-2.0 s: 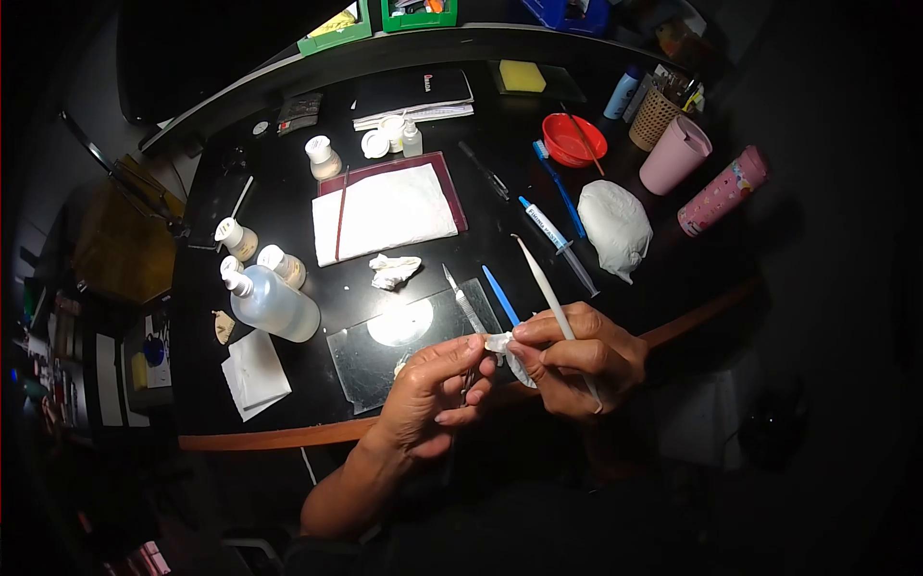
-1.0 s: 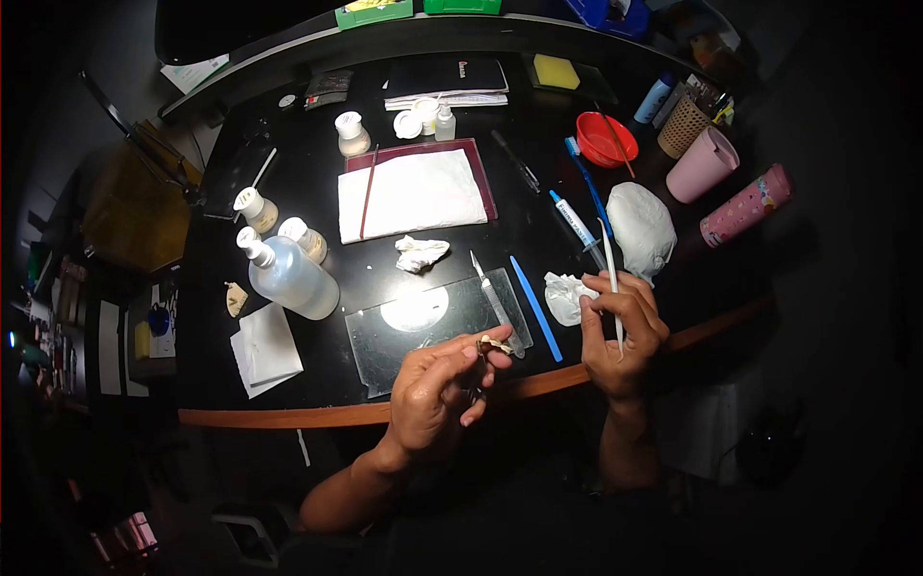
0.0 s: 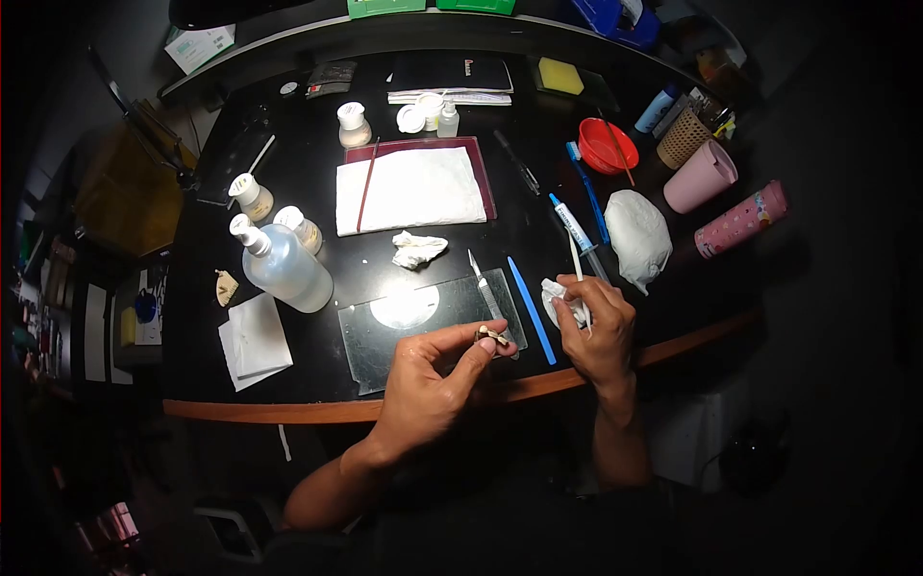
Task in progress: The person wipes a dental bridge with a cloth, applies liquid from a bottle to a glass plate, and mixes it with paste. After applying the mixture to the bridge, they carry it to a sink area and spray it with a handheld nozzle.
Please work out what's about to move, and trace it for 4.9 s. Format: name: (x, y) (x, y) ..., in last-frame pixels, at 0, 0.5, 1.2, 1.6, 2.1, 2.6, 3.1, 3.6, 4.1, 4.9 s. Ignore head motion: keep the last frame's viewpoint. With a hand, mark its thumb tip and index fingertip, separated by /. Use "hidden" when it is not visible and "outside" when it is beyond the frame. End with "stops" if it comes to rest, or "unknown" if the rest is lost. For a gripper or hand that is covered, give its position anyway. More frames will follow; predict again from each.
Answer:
small dental bridge: (493, 336) (507, 332) (540, 348) (537, 340) (540, 342) hidden hidden hidden (556, 377) (557, 379)
crumpled white wiping tissue: (562, 301) (539, 360) (583, 360) (607, 350) (583, 361) (581, 375) (579, 377) (582, 379) (599, 378) (601, 373)
white dental sculpting tool: (580, 276) (563, 313) (593, 315) (631, 308) (606, 317) (590, 319) (591, 328) (594, 332) (611, 332) (609, 329)
left hand: (491, 342)/(503, 326) (509, 338)/(516, 321) (542, 361)/(549, 323) (535, 351)/(544, 329) (539, 358)/(547, 325) (532, 378)/(561, 338) (529, 384)/(558, 362) (543, 384)/(559, 365) (551, 390)/(562, 373) (554, 390)/(565, 370)
right hand: (562, 301)/(570, 298) (536, 351)/(555, 345) (546, 350)/(580, 348) (588, 331)/(619, 333) (557, 346)/(589, 348) (558, 354)/(586, 355) (562, 366)/(582, 361) (572, 368)/(587, 363) (580, 375)/(602, 371) (589, 362)/(608, 358)

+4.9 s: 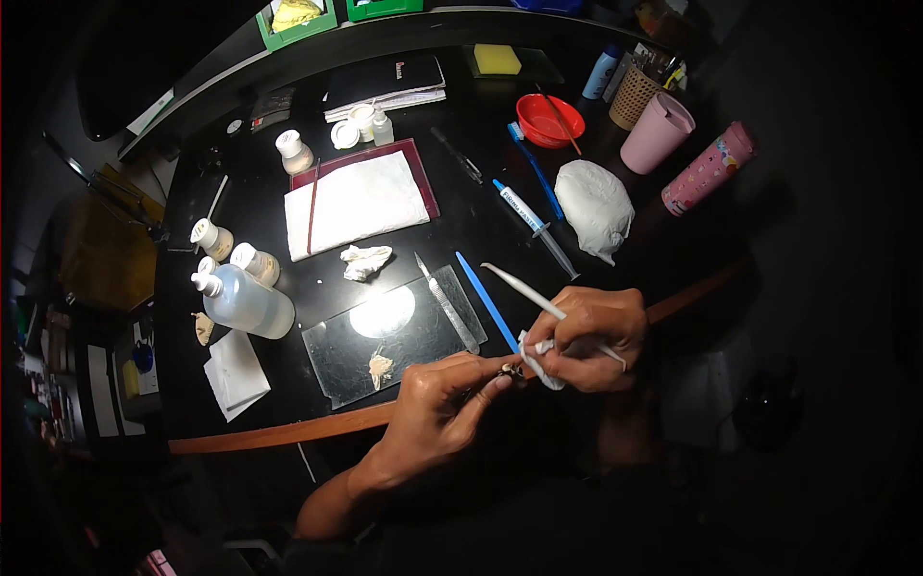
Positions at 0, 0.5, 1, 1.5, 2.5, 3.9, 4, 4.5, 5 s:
small dental bridge: (511, 370) (492, 349) (486, 350) (492, 346) (489, 364) (471, 295) (470, 294) (471, 293) (476, 287)
crumpled white wiping tissue: (541, 361) (534, 303) (534, 303) (534, 303) (534, 303) (547, 309) (532, 306) (499, 290) (483, 307)
white dental sculpting tool: (555, 311) (580, 282) (533, 323) (549, 327) (536, 336) (568, 276) (563, 278) (535, 259) (509, 274)
curved metal forceps: hidden hidden hidden (475, 375) (462, 390) (433, 312) (433, 311) (438, 309) (442, 308)
left hand: (508, 382)/(518, 360) (488, 355)/(504, 346) (477, 361)/(502, 348) (468, 381)/(500, 385) (455, 402)/(477, 390) (421, 328)/(421, 310) (421, 328)/(421, 307) stops
right hand: (540, 348)/(558, 343) (537, 318)/(566, 311) (496, 363)/(526, 365) (505, 353)/(538, 358) (494, 362)/(524, 367) (524, 299)/(544, 301) (515, 300)/(539, 300) (488, 287)/(516, 285) (484, 307)/(493, 305)

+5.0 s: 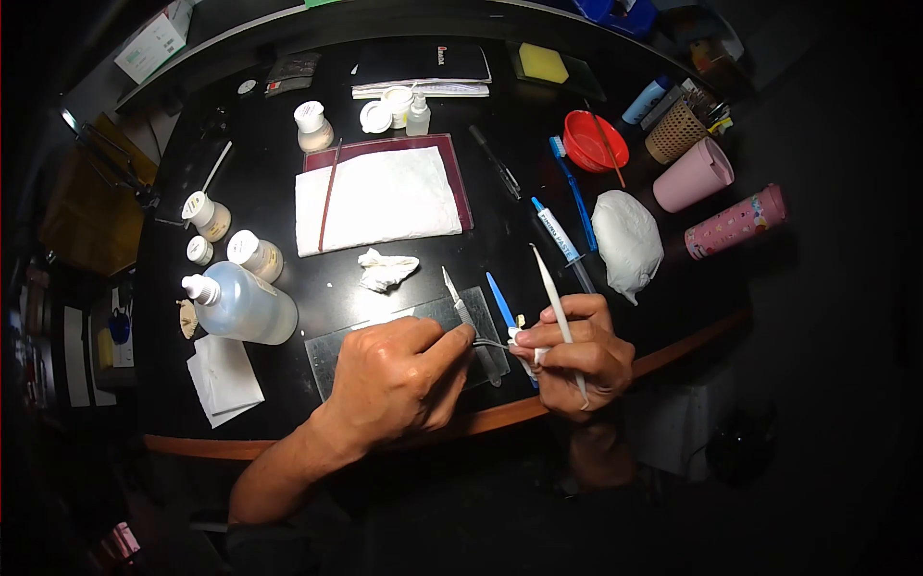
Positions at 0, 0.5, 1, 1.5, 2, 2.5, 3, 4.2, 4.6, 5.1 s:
small dental bridge: (519, 325) (515, 320) (521, 319) (497, 300) (541, 272) (536, 277) (513, 279) (405, 185) (399, 186) (398, 190)
crumpled white wiping tissue: (531, 353) (544, 342) (512, 319) (506, 326) (518, 343) (535, 330) (508, 328) (515, 338) stops
white dental sculpting tool: (561, 320) (581, 313) (591, 303) (588, 292) (588, 294) (594, 281) (574, 269) (454, 405) (453, 388) (438, 393)
curved metal forceps: (479, 343) (479, 335) (481, 339) (456, 320) (491, 293) (500, 300) (485, 301) (379, 221) (374, 221) (372, 224)
left hand: (453, 358)/(463, 335) (449, 354)/(469, 325) (456, 352)/(473, 333) (444, 332)/(444, 324) (505, 314)/(481, 298) (495, 309)/(491, 293) (479, 317)/(484, 289) (365, 238)/(375, 220) stops
right hand: (526, 348)/(543, 353) (543, 332)/(555, 339) (542, 324)/(566, 322) (550, 307)/(565, 307) (541, 322)/(566, 320) (556, 303)/(572, 304) (523, 296)/(550, 297) (481, 447)/(477, 411) (479, 417)/(469, 409) (477, 404)/(476, 397)

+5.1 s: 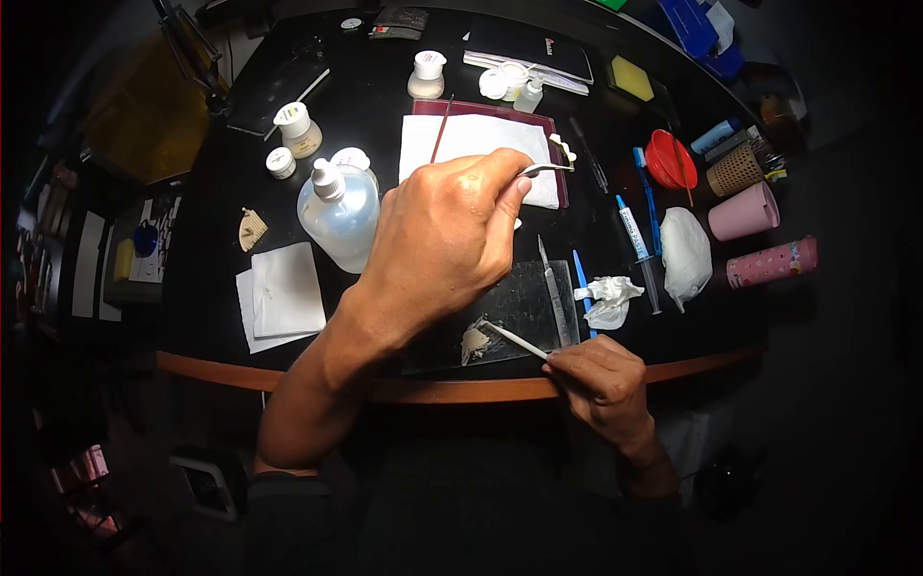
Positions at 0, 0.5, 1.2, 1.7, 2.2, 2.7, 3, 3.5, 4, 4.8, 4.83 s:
small dental bridge: (564, 148) (558, 151) (595, 256) (605, 254) (605, 261) (603, 267) (624, 265) (594, 289) (571, 327) (540, 374) (540, 374)
white dental sculpting tool: (531, 347) (505, 309) stops
curved metal forceps: (531, 170) (525, 168) (563, 259) (569, 262) (563, 267) (553, 270) (512, 245) (346, 307) (353, 310) (350, 336) (350, 336)
left hand: (517, 182)/(523, 168) (518, 181)/(520, 169) (547, 270)/(548, 253) (555, 271)/(552, 262) (554, 281)/(537, 263) (542, 272)/(539, 252) (503, 264)/(498, 252) (348, 326)/(342, 315) (359, 321)/(345, 298) (516, 374)/(527, 362) (515, 374)/(526, 362)
right hand: (551, 368)/(556, 360) (522, 333)/(525, 328) (596, 263)/(590, 239) (609, 253)/(600, 233) (611, 259)/(598, 239) (608, 268)/(601, 243) (623, 270)/(621, 245) (590, 300)/(603, 285) (573, 330)/(584, 317) (553, 375)/(555, 371) (553, 377)/(555, 374)

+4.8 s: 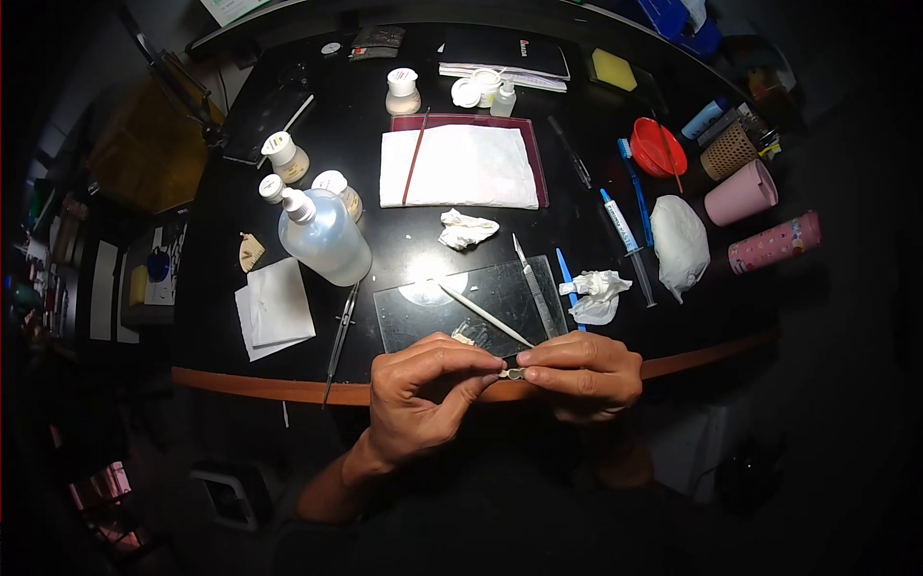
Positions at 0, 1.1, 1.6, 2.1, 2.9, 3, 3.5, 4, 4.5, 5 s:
small dental bridge: (513, 373) (338, 494) (206, 482) hidden hidden hidden hidden hidden hidden hidden
left hand: (490, 374)/(497, 361) (329, 501)/(328, 496) (205, 491)/(200, 483) unknown
right hand: (528, 375)/(526, 372) (344, 498)/(343, 490) (211, 486)/(210, 479) unknown

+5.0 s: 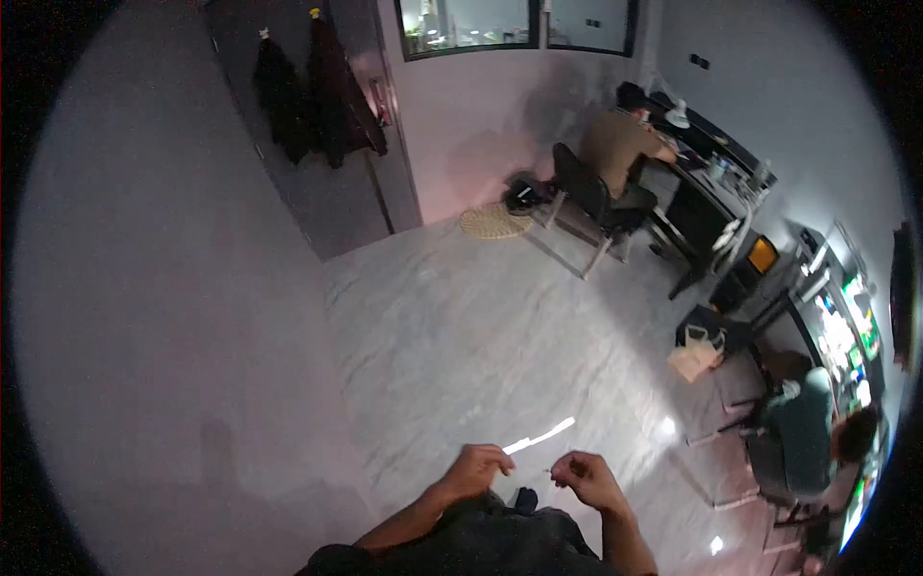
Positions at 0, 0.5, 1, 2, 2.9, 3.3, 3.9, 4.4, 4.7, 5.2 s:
small dental bridge: (549, 472) (487, 234) (476, 137) hidden hidden hidden (319, 131) (310, 120) (320, 110) (328, 103)
dark gray door: (325, 122) (325, 122) (325, 122) (331, 122) (305, 188) (288, 198) (273, 184) (283, 150) (333, 110) (332, 100)
left hand: (491, 467)/(508, 469) (446, 235)/(443, 239) (418, 122)/(415, 124) (372, 99)/(370, 105) (365, 156)/(353, 176) (356, 176)/(356, 191) (329, 170)/(328, 178) (333, 147)/(333, 151) (360, 115)/(366, 111) (377, 92)/(387, 81)
right hand: (553, 472)/(554, 473) (492, 232)/(493, 235) (479, 137)/(479, 137) (429, 92)/(431, 95) (367, 116)/(368, 118) (334, 133)/(335, 134) (319, 130)/(321, 131) (311, 119)/(312, 119) (321, 108)/(322, 110) (328, 101)/(328, 103)

